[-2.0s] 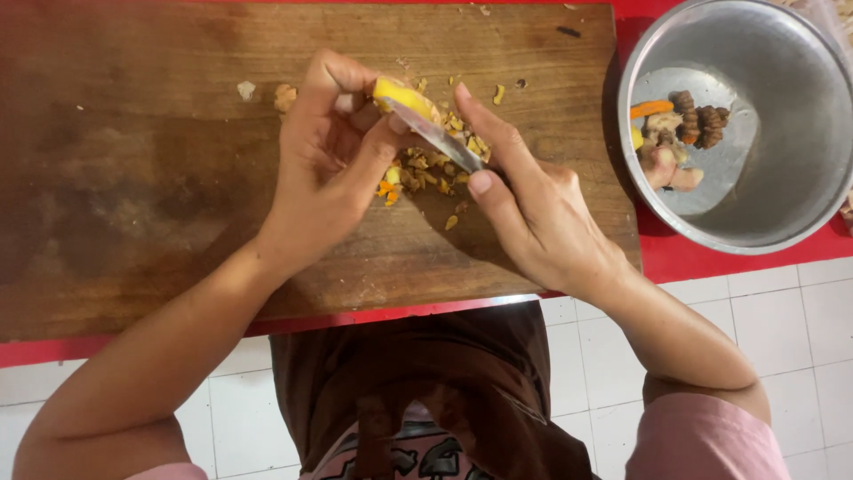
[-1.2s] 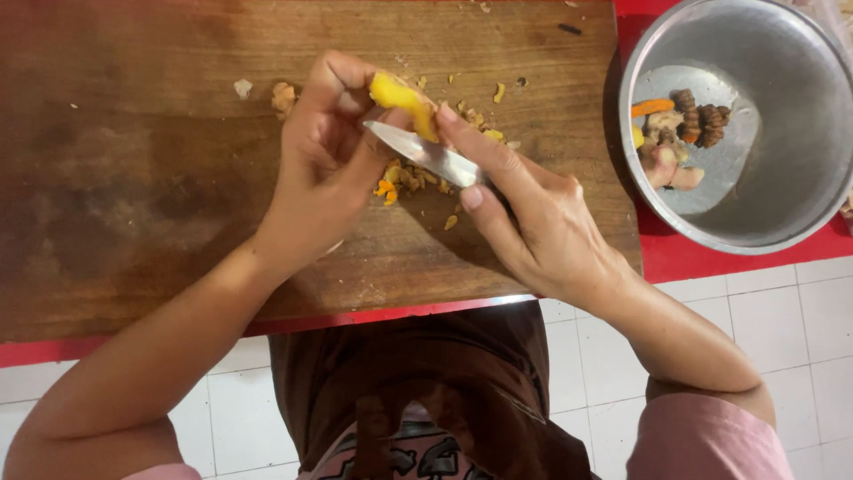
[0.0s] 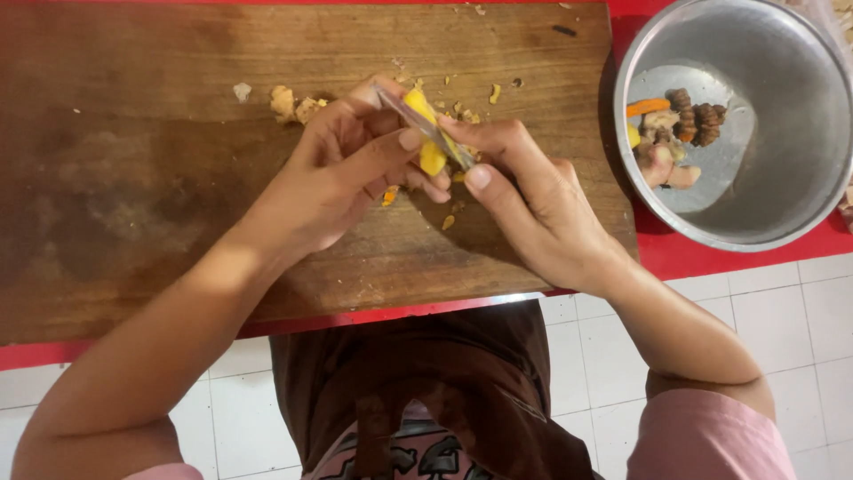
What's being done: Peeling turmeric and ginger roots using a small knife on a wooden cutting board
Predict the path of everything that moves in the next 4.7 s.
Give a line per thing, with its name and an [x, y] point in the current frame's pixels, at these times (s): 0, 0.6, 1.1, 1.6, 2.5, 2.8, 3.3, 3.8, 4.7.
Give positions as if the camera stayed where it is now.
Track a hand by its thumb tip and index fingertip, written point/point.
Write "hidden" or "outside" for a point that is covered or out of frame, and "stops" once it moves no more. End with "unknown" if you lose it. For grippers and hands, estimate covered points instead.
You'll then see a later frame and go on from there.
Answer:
small paring knife: [441, 139] [450, 154] [448, 145] [450, 142] [422, 118] [456, 113] [420, 150] [420, 151] [465, 136]
slender yellow ginger piece: [425, 128] [416, 124] [427, 132] [423, 135] [432, 126] [421, 118] [405, 83] [402, 73] [423, 111]
left hand: [418, 136]/[425, 131] [417, 124]/[435, 112] [425, 143]/[456, 100] [418, 136]/[446, 94] [401, 126]/[426, 112] [390, 123]/[420, 103] [384, 118]/[400, 37] [383, 117]/[399, 55] [429, 140]/[411, 124]
right hand: [480, 172]/[455, 130] [481, 180]/[459, 117] [477, 172]/[458, 109] [476, 170]/[461, 103] [462, 149]/[439, 106] [474, 146]/[468, 86] [444, 176]/[424, 106] [437, 180]/[417, 109] [485, 166]/[495, 85]

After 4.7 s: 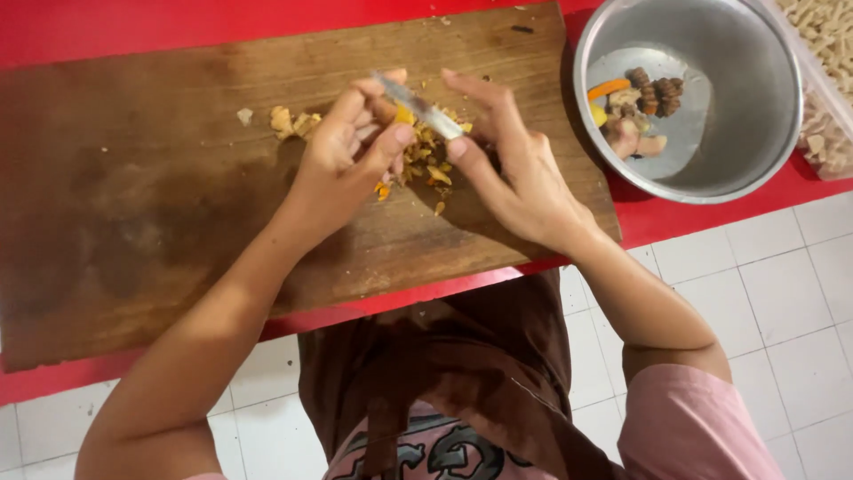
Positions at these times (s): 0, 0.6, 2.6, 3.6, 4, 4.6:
small paring knife: [437, 121] [434, 134] [443, 131] [442, 130] [442, 141] [436, 143]
slender yellow ginger piece: [404, 113] [405, 130] [644, 101] stops
knobby ginger root: [295, 124] [295, 124] [295, 124] [412, 99] [419, 121] [414, 128]
left hand: [408, 130]/[391, 119] [408, 141]/[422, 123] unknown
right hand: [457, 144]/[456, 76] [451, 155]/[428, 114] [466, 159]/[462, 109] [461, 154]/[451, 91] [456, 162]/[443, 103] [453, 163]/[441, 106]

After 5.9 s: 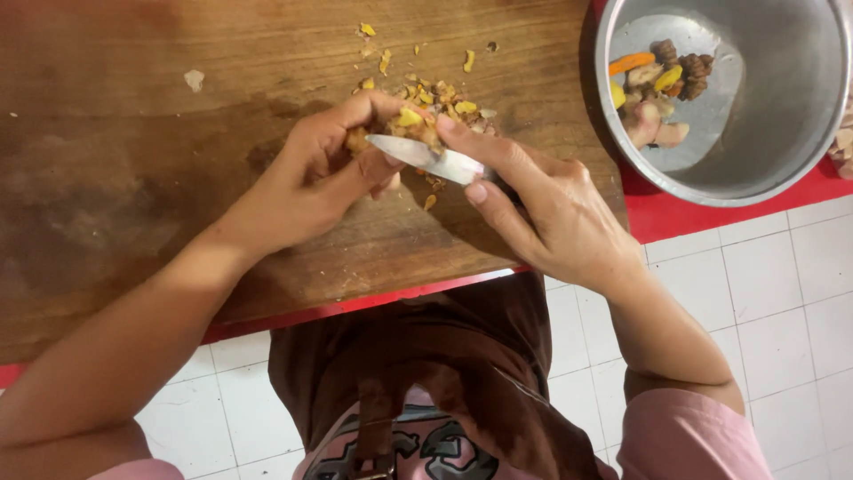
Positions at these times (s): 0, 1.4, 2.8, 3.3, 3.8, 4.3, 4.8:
small paring knife: [444, 163] [462, 105] [430, 146] [421, 151] [438, 97] [439, 148] [434, 111]
knobby ginger root: [404, 127] [411, 129] [399, 107] [407, 115] [423, 139] [412, 108] [426, 151]
left hand: [399, 154]/[419, 131] [384, 145]/[432, 109] [384, 123]/[401, 137] [383, 139]/[409, 145] [398, 151]/[410, 161] [385, 136]/[407, 140] [410, 167]/[417, 174]
right hand: [476, 187]/[451, 129] [485, 147]/[459, 88] [464, 171]/[447, 90] [447, 177]/[433, 112] [467, 140]/[453, 92] [466, 172]/[443, 102] [463, 148]/[450, 102]

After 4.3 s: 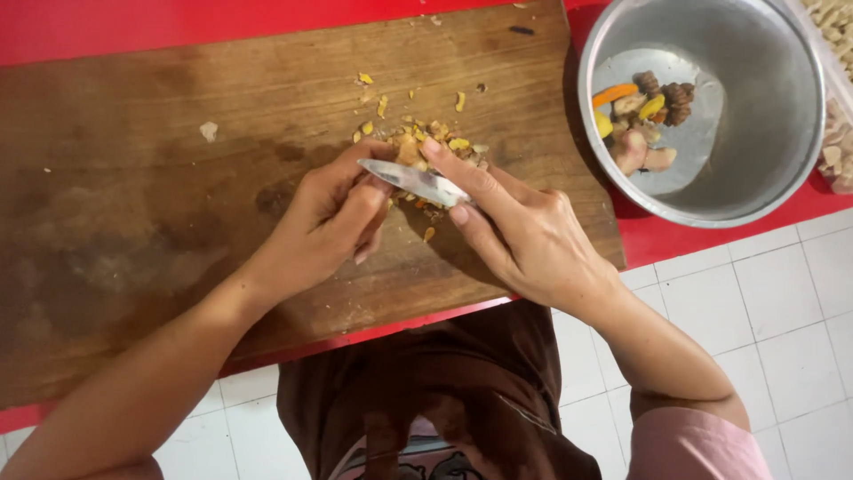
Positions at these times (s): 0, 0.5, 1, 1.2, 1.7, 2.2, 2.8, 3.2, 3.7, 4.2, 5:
small paring knife: [435, 188] [429, 155] [429, 191] [422, 191] [425, 195] [440, 162] [420, 189] [428, 207] [419, 189] [433, 195] [430, 192]
knobby ginger root: [409, 152] [423, 191] [413, 164] [411, 174] [414, 174] [417, 190] [407, 165] [410, 176] [404, 164] [411, 171] [392, 143]
left hand: [384, 179]/[405, 180] [408, 207]/[415, 211] [392, 188]/[405, 194] [396, 197]/[398, 203] [392, 198]/[410, 206] [404, 200]/[425, 208] [384, 190]/[410, 180] [381, 184]/[412, 185] [383, 189]/[407, 196] [383, 184]/[412, 187] [367, 169]/[384, 169]
right hand: [460, 209]/[437, 147] [457, 187]/[444, 145] [454, 213]/[438, 143] [447, 214]/[427, 151] [452, 217]/[434, 144] [467, 193]/[446, 145] [455, 215]/[433, 164] [463, 229]/[438, 163] [445, 215]/[426, 164] [466, 215]/[444, 145] [457, 216]/[438, 148]

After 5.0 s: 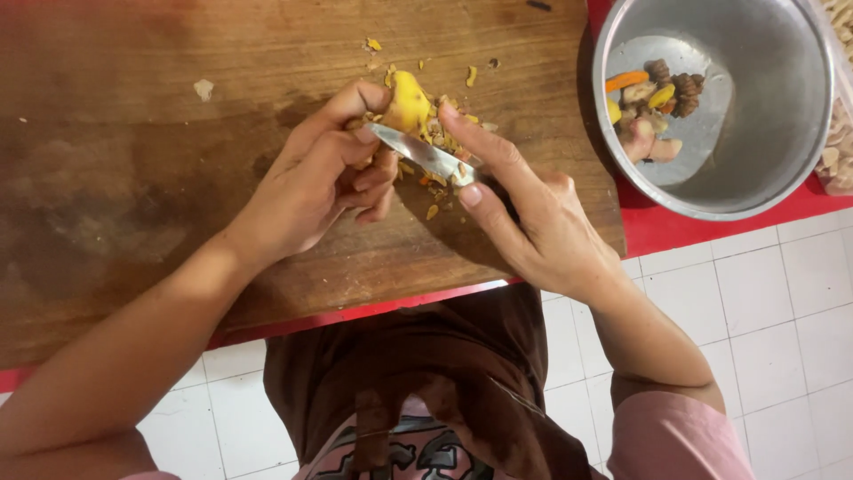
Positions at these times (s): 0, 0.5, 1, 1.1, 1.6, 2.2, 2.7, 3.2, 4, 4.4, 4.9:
small paring knife: [443, 164] [453, 152] [441, 141] [438, 136] [411, 148] [452, 112] [161, 281] [277, 112] [409, 133] [414, 136] [408, 121]
knobby ginger root: [407, 109] [409, 129] [403, 117] [399, 106] [386, 98] [363, 79] [359, 54] [366, 57] [383, 93] [392, 96] [398, 105]
left hand: [378, 135]/[396, 136] [386, 137]/[396, 150] [379, 127]/[400, 138] [375, 121]/[395, 126] [387, 136]/[400, 146] [371, 122]/[381, 133] [358, 87]/[365, 100] [361, 96]/[365, 98] [378, 125]/[396, 129] [383, 129]/[400, 131] [390, 141]/[422, 126]
right hand: [469, 191]/[453, 118] [485, 185]/[442, 116] [472, 171]/[443, 86] [467, 173]/[452, 89] [445, 175]/[427, 115] [483, 163]/[460, 86] [256, 299]/[189, 254] [457, 134]/[412, 48] [445, 164]/[419, 98] [447, 169]/[428, 94] [440, 157]/[421, 94]

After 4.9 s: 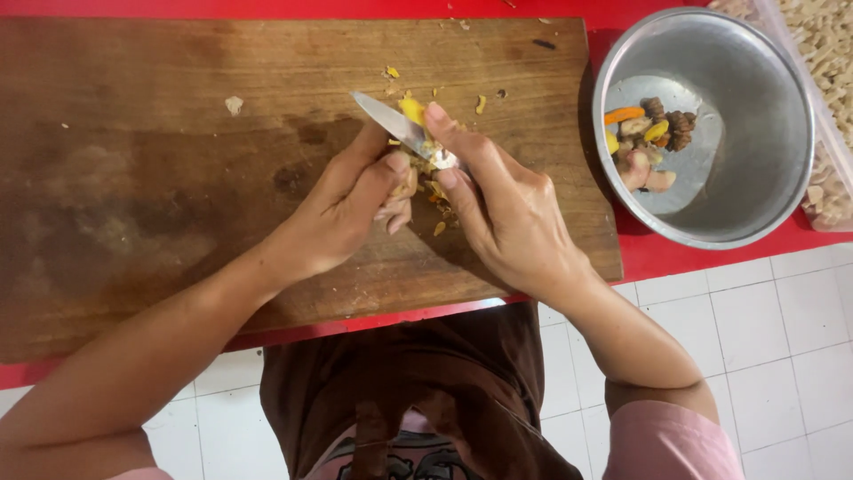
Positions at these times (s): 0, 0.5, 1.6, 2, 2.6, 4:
small paring knife: [421, 141] [465, 143] [410, 167] [402, 155] [428, 165] [400, 157]
knobby ginger root: [413, 127] [413, 141] [393, 158] [392, 140] [397, 136] [379, 121]
left hand: [404, 159]/[434, 147] [393, 149]/[421, 159] [376, 153]/[398, 193] [393, 143]/[416, 167] [382, 137]/[411, 165] [375, 146]/[400, 138]
right hand: [449, 175]/[435, 117] [493, 173]/[472, 96] [446, 195]/[424, 144] [440, 185]/[417, 139] [458, 193]/[449, 120] [434, 192]/[411, 137]

